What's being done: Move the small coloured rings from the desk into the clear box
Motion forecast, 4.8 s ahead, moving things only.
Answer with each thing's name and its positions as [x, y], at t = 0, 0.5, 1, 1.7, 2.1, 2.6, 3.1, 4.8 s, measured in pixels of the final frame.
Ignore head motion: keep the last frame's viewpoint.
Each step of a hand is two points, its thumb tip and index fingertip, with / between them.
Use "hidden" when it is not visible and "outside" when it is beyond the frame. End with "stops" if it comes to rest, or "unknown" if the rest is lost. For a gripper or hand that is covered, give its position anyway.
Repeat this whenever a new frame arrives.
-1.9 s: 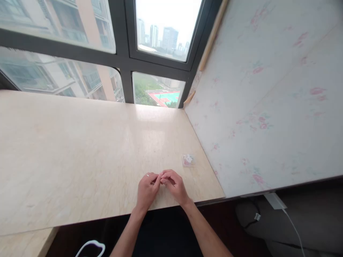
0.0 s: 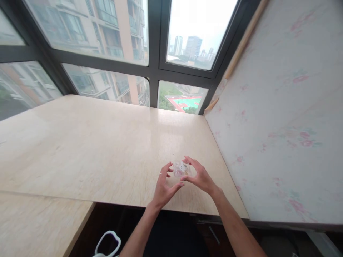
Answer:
clear plastic box base: [180, 171] [155, 166] stops
clear plastic lid with white label: [180, 167] [155, 161] [158, 162] stops
bunch of small coloured rings: [180, 172] [155, 167] [158, 166] stops
left hand: [181, 182]/[170, 163] [157, 173]/[150, 154] [156, 171]/[153, 155] stops
right hand: [181, 179]/[184, 156] [157, 175]/[158, 154] [160, 171]/[160, 155] [161, 172]/[159, 159] [161, 172]/[159, 158] [161, 172]/[159, 164] [161, 172]/[158, 165] unknown

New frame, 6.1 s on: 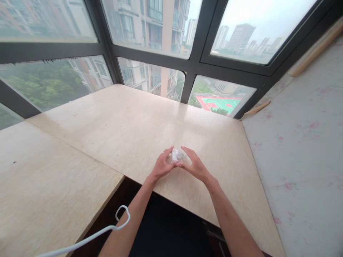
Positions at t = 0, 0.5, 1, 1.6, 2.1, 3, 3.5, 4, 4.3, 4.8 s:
clear plastic box base: [177, 158] [177, 159] [176, 162] [179, 163] [178, 162] [122, 131] [126, 131] [165, 149] [184, 158] [185, 162]
clear plastic lid with white label: [178, 154] [179, 156] [181, 159] [188, 155] [194, 154] [193, 156] [192, 156] [198, 153] [208, 151] [207, 152]
bunch of small coloured rings: [177, 158] [177, 160] [178, 162] [179, 163] [178, 162] [123, 132] [135, 139] stops
left hand: [179, 163]/[175, 146] [181, 166]/[176, 148] [180, 167]/[178, 150] [180, 169]/[179, 151] [180, 168]/[177, 149] [134, 130]/[125, 125] [134, 130]/[125, 127] [164, 146]/[161, 138] [190, 166]/[185, 147] [183, 170]/[182, 152]
right hand: [177, 163]/[180, 146] [179, 165]/[179, 151] [177, 166]/[176, 153] [187, 156]/[184, 149] [188, 156]/[194, 144] [187, 158]/[192, 147] [186, 159]/[190, 148] [192, 155]/[198, 144] [206, 151]/[211, 142] [202, 151]/[211, 144]

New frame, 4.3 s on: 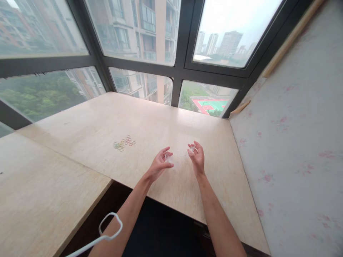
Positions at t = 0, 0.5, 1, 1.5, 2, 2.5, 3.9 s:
clear plastic box base: [169, 159] [172, 163] [179, 163] [195, 165] [200, 168] [211, 176] [210, 179]
clear plastic lid with white label: [192, 151] [193, 152] [212, 163] [223, 172] [225, 175] [234, 183] [231, 185]
left hand: [174, 165]/[170, 148] [170, 171]/[169, 154] [175, 170]/[176, 155] [190, 170]/[194, 156] [194, 172]/[199, 158] [204, 181]/[210, 165] [153, 164]/[152, 165]
right hand: [190, 151]/[195, 142] [187, 152]/[196, 144] [206, 165]/[218, 154] [221, 176]/[233, 166] [221, 178]/[232, 171] [227, 185]/[241, 181] [232, 194]/[236, 187]

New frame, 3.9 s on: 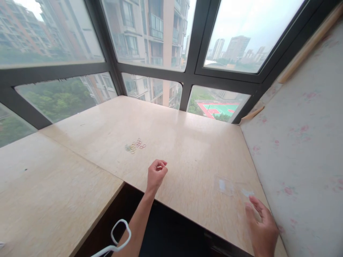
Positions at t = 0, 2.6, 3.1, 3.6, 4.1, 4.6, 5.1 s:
small coloured ring: hidden hidden hidden [126, 150] [124, 149] [146, 151] [222, 169]
left hand: [165, 168]/[164, 169] [125, 151]/[127, 149] [126, 152]/[127, 149] [124, 151]/[126, 148] [123, 149]/[125, 147] [146, 152]/[146, 149] [219, 170]/[223, 170]

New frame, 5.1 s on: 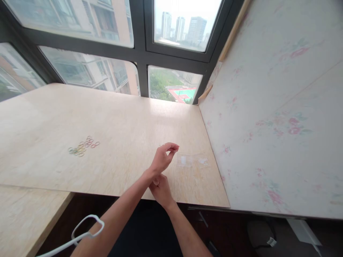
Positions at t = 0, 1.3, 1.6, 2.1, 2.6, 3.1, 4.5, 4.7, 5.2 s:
small coloured ring: hidden hidden hidden hidden [73, 152] [68, 148] [102, 150] stops
left hand: [176, 150]/[179, 149] [142, 172]/[145, 169] [117, 187]/[117, 190] [112, 195]/[113, 194] [116, 193]/[119, 190] [119, 191]/[122, 192] [115, 194]/[116, 199] stops
right hand: [149, 180]/[146, 182] [145, 183]/[137, 183] [138, 181]/[136, 179] [79, 158]/[76, 155] [74, 153]/[72, 155] [63, 147]/[75, 150] [105, 148]/[105, 148] stops

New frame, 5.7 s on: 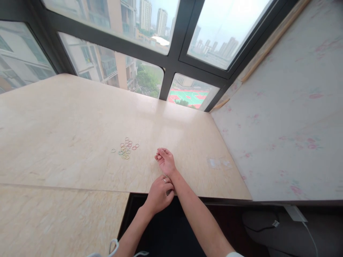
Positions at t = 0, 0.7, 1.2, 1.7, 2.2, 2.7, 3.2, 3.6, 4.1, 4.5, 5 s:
small coloured ring: [156, 155] [174, 165] [225, 161] [218, 158] hidden hidden hidden hidden hidden hidden hidden
small green ring: [114, 151] [114, 151] [114, 151] [114, 151] [114, 151] [113, 151] [112, 152] [113, 152] [175, 144] [206, 151] [212, 153]
left hand: [171, 190]/[175, 194] [174, 186]/[177, 188] [181, 177]/[180, 178] [182, 176]/[180, 176] [180, 173]/[178, 175] [144, 151]/[139, 152] [113, 154]/[113, 153] [114, 153]/[115, 155] [179, 143]/[173, 147] [209, 149]/[206, 150] [214, 152]/[211, 153]
right hand: [160, 149]/[160, 150] [178, 157]/[177, 158] [226, 160]/[223, 161] [221, 158]/[216, 158] [214, 172]/[210, 172] [216, 175]/[210, 173] [216, 175]/[210, 173] [215, 175]/[210, 173] [216, 174]/[211, 173] stops

